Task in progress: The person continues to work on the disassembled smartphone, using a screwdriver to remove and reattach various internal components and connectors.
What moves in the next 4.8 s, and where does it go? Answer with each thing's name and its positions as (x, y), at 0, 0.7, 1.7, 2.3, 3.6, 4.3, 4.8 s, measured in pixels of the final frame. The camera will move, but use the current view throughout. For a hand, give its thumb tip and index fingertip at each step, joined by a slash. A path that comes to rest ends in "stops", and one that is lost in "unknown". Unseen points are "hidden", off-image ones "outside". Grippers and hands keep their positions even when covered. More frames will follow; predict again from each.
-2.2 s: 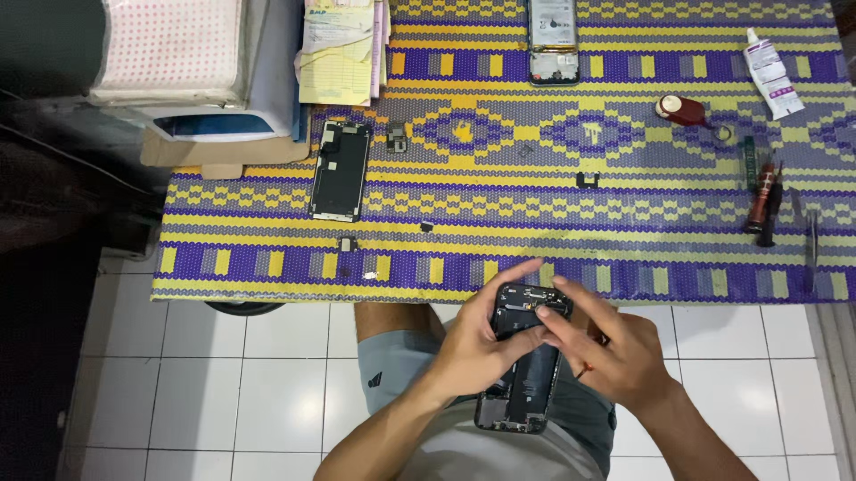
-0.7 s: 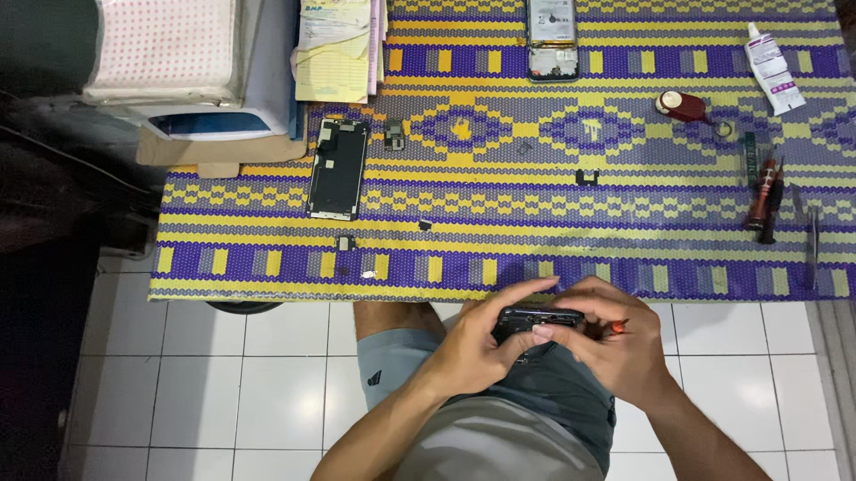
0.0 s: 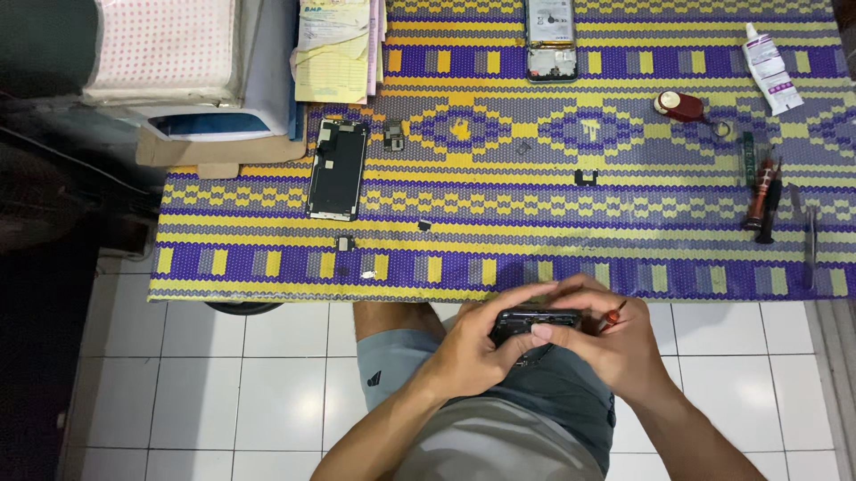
opened black smartphone chassis: (534, 330) (533, 330) (540, 331) (537, 329) (514, 298) (512, 289) (513, 288)
small orange-red screwdriver: (611, 318) (608, 328) (609, 335) (609, 321) (577, 279) (565, 288) (546, 296)
left hand: (545, 340)/(551, 290) (541, 338)/(551, 290) (545, 343)/(559, 307) (544, 347)/(559, 304) (527, 282)/(531, 240) (530, 288)/(529, 225) (531, 296)/(530, 227)
right hand: (542, 337)/(546, 320) (538, 340)/(544, 316) (541, 344)/(547, 325) (540, 346)/(544, 329) (534, 264)/(531, 255) (540, 266)/(528, 250) (545, 281)/(522, 251)

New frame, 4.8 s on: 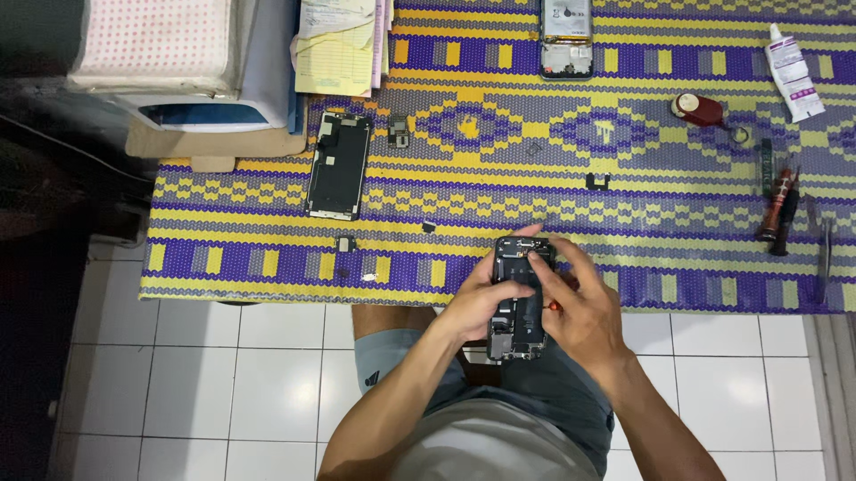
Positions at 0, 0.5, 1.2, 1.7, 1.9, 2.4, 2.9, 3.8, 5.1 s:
small orange-red screwdriver: (554, 306) (543, 306) (550, 313) (541, 314) (542, 315) (552, 314) (554, 314) (555, 315) (601, 300)
left hand: (540, 308)/(541, 235) (532, 310)/(538, 237) (532, 312)/(538, 237) (535, 309)/(542, 233) (536, 310)/(541, 235) (535, 311)/(538, 239) (541, 309)/(538, 266) (532, 298)/(544, 239) (543, 279)/(542, 256)
right hand: (553, 290)/(531, 259) (545, 297)/(526, 261) (552, 299)/(527, 264) (541, 305)/(517, 262) (546, 297)/(522, 261) (553, 293)/(526, 268) (552, 293)/(526, 269) (563, 300)/(530, 269) (554, 293)/(571, 266)

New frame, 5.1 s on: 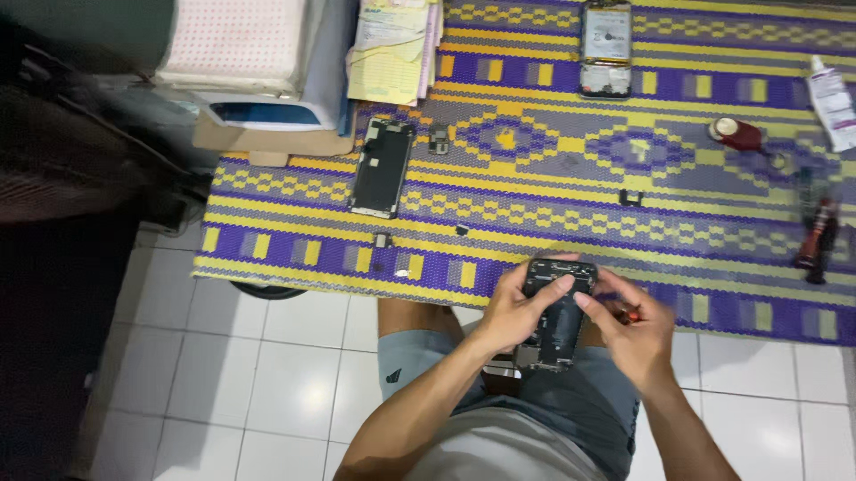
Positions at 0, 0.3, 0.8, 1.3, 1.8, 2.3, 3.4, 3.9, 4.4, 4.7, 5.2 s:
opened black smartphone chassis: (554, 315) (553, 313) (552, 300) (547, 292) (536, 328) (530, 310) (538, 305) stops
small orange-red screwdriver: (631, 315) (633, 314) (408, 240) (382, 223) (361, 184) (549, 200) (574, 245) (584, 263) (570, 294) (574, 288) (582, 279)
small silver and black phone module: (383, 240) (383, 240) (383, 240) (381, 235) (354, 217) (501, 230) (533, 258) (532, 265) (532, 262) stops
left hand: (577, 286)/(577, 264) (564, 286)/(572, 266) (549, 285)/(559, 268) (551, 280)/(557, 265) (557, 279)/(557, 265) (545, 291)/(557, 257) (567, 292)/(568, 255) (560, 293)/(560, 248) (557, 310)/(556, 237) stops
right hand: (584, 304)/(603, 279) (586, 301)/(598, 274) (393, 255)/(387, 244) (379, 253)/(382, 239) (351, 230)/(354, 217) (502, 233)/(504, 227) (544, 264)/(538, 256) (544, 257)/(535, 249) (542, 281)/(536, 265) (553, 295)/(541, 270) (551, 298)/(537, 268)

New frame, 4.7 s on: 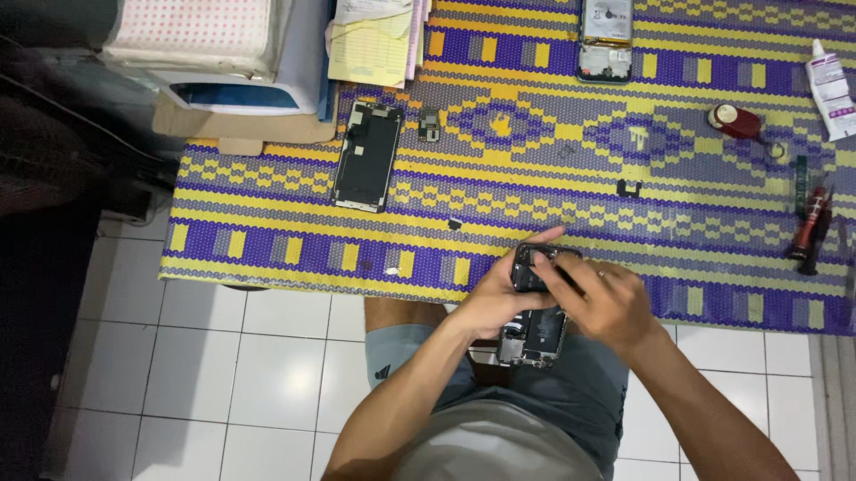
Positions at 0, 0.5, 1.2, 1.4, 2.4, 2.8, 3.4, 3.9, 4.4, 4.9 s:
small orange-red screwdriver: (576, 289) (584, 279) (595, 265) (596, 254) (603, 252) (618, 283) (619, 297) (620, 309) (622, 268) (623, 270)
left hand: (560, 308)/(559, 231) (559, 306)/(558, 232) (565, 318)/(564, 237) (564, 312)/(559, 236) (537, 261)/(551, 228) (535, 265)/(546, 227) (540, 269)/(546, 227) (548, 274)/(566, 245) (549, 277)/(567, 243) (552, 282)/(570, 251)
right hand: (553, 296)/(540, 269) (551, 299)/(536, 267) (539, 271)/(552, 241) (535, 270)/(547, 239) (551, 271)/(553, 251) (580, 275)/(560, 255) (570, 312)/(552, 279) (569, 304)/(585, 239) (565, 289)/(566, 267) (563, 293)/(566, 277)

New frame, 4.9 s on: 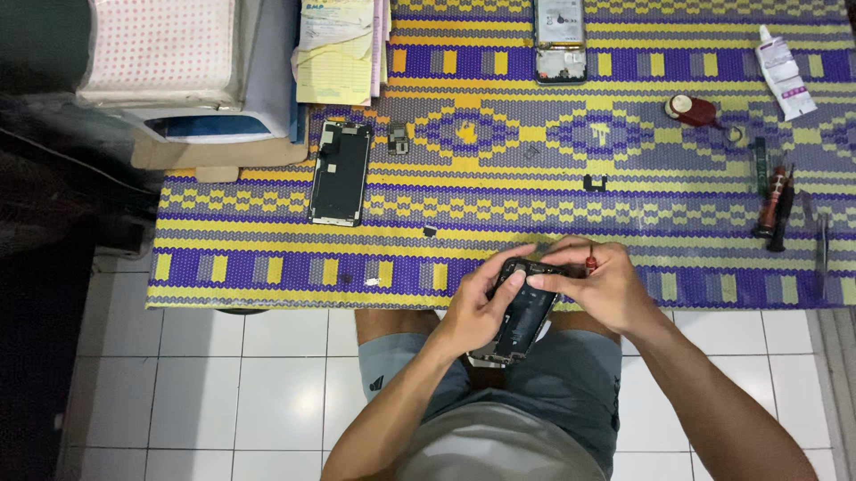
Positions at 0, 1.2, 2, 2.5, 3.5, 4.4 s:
small orange-red screwdriver: (591, 263) (557, 318) (559, 322) hidden hidden (596, 294)
left hand: (519, 280)/(533, 248) (506, 271)/(519, 242) (506, 272)/(516, 243) (507, 272)/(518, 243) (509, 273)/(520, 243) (514, 283)/(527, 253)
right hand: (536, 290)/(538, 274) (547, 296)/(523, 286) (544, 291)/(519, 283) (553, 294)/(522, 284) (550, 300)/(521, 286) (552, 286)/(549, 259)

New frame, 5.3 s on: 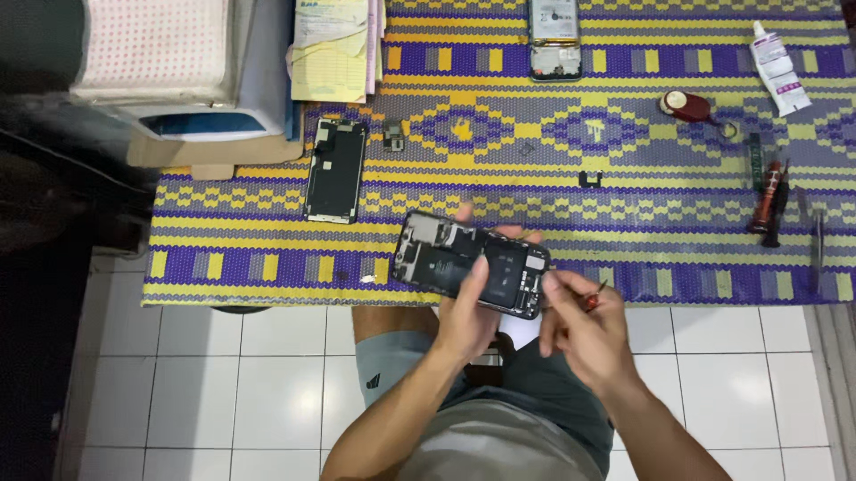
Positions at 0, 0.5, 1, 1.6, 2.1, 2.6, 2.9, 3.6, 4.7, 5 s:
opened black smartphone chassis: (471, 265) (474, 269) (475, 270) (475, 269) (475, 269) (470, 265) (476, 268) (502, 267) (512, 321) (501, 316)
small orange-red screwdriver: (590, 302) (597, 328) (593, 326) hidden hidden (598, 316) (585, 290) (615, 277) (587, 301) (572, 314)
small silver and black phone module: (535, 262) (541, 274) hidden hidden hidden (529, 270) (539, 264) (557, 235) hidden hidden
left hand: (482, 267)/(463, 213) (466, 251)/(503, 237) (472, 251)/(493, 224) (475, 252)/(481, 220) (478, 246)/(508, 236) (489, 258)/(478, 218) (497, 267)/(479, 226) (500, 352)/(517, 338) (500, 278)/(510, 265) (492, 270)/(508, 258)
right hand: (548, 285)/(537, 283) (546, 304)/(533, 284) (550, 296)/(527, 283) (555, 295)/(525, 288) (552, 298)/(533, 291) (576, 277)/(556, 264) (542, 283)/(535, 279) (569, 270)/(573, 240) (542, 301)/(549, 267) (529, 316)/(534, 301)

